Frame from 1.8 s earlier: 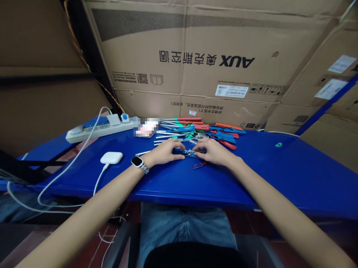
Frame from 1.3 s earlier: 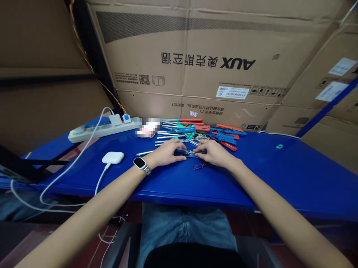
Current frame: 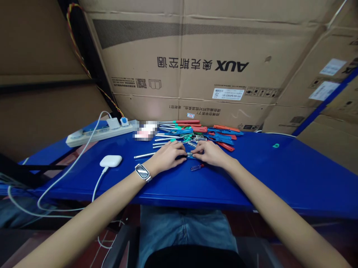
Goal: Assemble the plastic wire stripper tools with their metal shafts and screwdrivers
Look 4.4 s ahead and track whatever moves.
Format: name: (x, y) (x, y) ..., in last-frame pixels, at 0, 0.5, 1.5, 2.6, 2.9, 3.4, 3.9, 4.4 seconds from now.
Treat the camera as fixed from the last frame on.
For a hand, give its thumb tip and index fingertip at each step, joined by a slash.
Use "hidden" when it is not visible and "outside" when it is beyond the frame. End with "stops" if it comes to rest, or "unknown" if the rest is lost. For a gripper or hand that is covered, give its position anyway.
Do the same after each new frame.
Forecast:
blue tool body with metal shaft: (187, 156) (189, 156) (178, 154) stops
left hand: (186, 159)/(186, 157) (187, 158)/(187, 158) (174, 152)/(179, 151) (176, 154)/(177, 156) (174, 152)/(177, 154) (173, 151)/(176, 155) (175, 153)/(178, 152) (174, 154)/(179, 152)
right hand: (193, 155)/(190, 154) (195, 151)/(194, 157) (182, 152)/(182, 150) (184, 153)/(183, 156) (185, 153)/(184, 155) (187, 153)/(184, 154) (191, 153)/(189, 155) (192, 153)/(192, 155)

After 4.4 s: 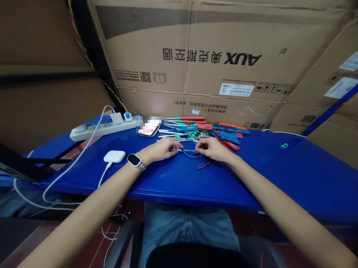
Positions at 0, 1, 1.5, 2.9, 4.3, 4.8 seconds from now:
left hand: (178, 151)/(183, 149) (178, 150)/(181, 151) (180, 151)/(183, 151) (184, 155)/(188, 155) (186, 156)/(184, 157) (187, 154)/(182, 156)
right hand: (196, 150)/(196, 152) (186, 151)/(185, 153) (186, 151)/(187, 153) (190, 154)/(188, 156) (191, 154)/(188, 155) (197, 152)/(196, 152)

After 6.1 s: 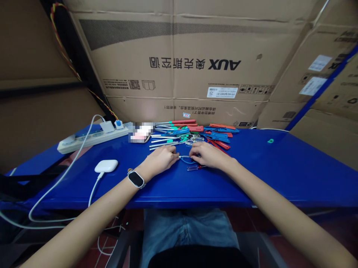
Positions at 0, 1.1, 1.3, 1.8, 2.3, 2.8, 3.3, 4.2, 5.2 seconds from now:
left hand: (179, 157)/(176, 159) (183, 153)/(184, 157) (182, 154)/(183, 158) (181, 156)/(184, 159) (186, 159)/(185, 159) (186, 158)/(183, 155) (180, 150)/(182, 152) (177, 147)/(177, 150) (186, 144)/(186, 145)
right hand: (193, 156)/(191, 159) (193, 155)/(191, 158) (192, 155)/(190, 155) (194, 154)/(191, 156) (195, 155)/(193, 157) (192, 152)/(192, 153) (196, 143)/(195, 146) (186, 138)/(187, 138) (183, 138)/(190, 143)

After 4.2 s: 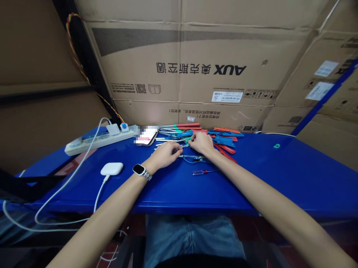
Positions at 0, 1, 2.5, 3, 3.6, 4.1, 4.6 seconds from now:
green plastic trigger: (190, 139) (192, 146) (191, 158) (193, 159) (195, 159) stops
left hand: (182, 151)/(182, 154) (192, 148)/(191, 149) (187, 155)/(191, 156) (189, 157)/(191, 158) (189, 163)/(190, 161) stops
right hand: (190, 141)/(192, 142) (189, 142)/(195, 147) (197, 157)/(196, 158) (197, 156)/(195, 155) (195, 160)/(195, 160) (196, 157)/(195, 159) (197, 158)/(196, 159)

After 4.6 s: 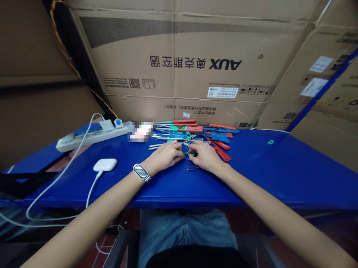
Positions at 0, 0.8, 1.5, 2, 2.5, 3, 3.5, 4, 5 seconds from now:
blue tool body with metal shaft: (186, 155) (182, 154) (182, 154) (182, 154) (183, 155) (182, 154) (177, 152) stops
green plastic trigger: (192, 154) (190, 154) (190, 154) (190, 154) (192, 154) (186, 154) stops
blue plastic handle cover: hidden hidden (199, 134) (195, 145) (196, 138) (192, 144) (190, 153) stops
left hand: (183, 158)/(184, 159) (171, 149)/(171, 153) (177, 139)/(175, 139) (191, 137)/(187, 144) (192, 151)/(184, 140) (187, 161)/(185, 154) (171, 140)/(174, 145) (176, 145)/(178, 150) (172, 158)/(179, 154)
right hand: (191, 154)/(190, 155) (178, 138)/(178, 136) (205, 136)/(205, 133) (202, 146)/(200, 140) (202, 133)/(204, 144) (196, 147)/(196, 143) (189, 156)/(190, 152) (189, 158)/(190, 153) (190, 159)/(191, 155)

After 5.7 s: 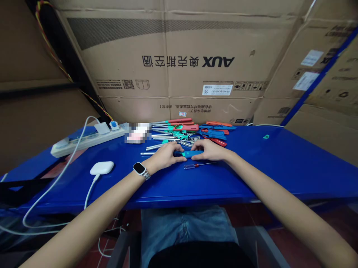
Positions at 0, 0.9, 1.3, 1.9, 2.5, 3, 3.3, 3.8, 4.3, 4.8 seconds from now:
blue tool body with metal shaft: (179, 154) (174, 140) (169, 138) (156, 137) (164, 139) (164, 140) (167, 140) (170, 142) (169, 145) (167, 144)
green plastic trigger: (186, 154) (178, 142) (172, 141) hidden hidden hidden hidden hidden hidden hidden
blue plastic handle cover: (191, 154) (185, 145) (180, 149) (157, 152) hidden hidden hidden hidden hidden hidden
small green plastic collar: hidden hidden hidden hidden hidden hidden (196, 128) (194, 131) (192, 133) (184, 139)
left hand: (187, 160)/(183, 153) (176, 130)/(173, 146) (171, 125)/(176, 134) (162, 121)/(164, 125) (167, 140)/(164, 145) (168, 141)/(166, 145) (172, 141)/(172, 139) (173, 143)/(173, 146) (173, 145)/(171, 151) (174, 144)/(174, 144)
right hand: (191, 159)/(191, 154) (185, 150)/(189, 147) (180, 146)/(187, 156) (182, 142)/(186, 152) (180, 134)/(181, 133) (181, 130)/(182, 129) (194, 126)/(194, 127) (191, 129)/(194, 131) (192, 132)/(197, 134) (184, 135)/(188, 137)

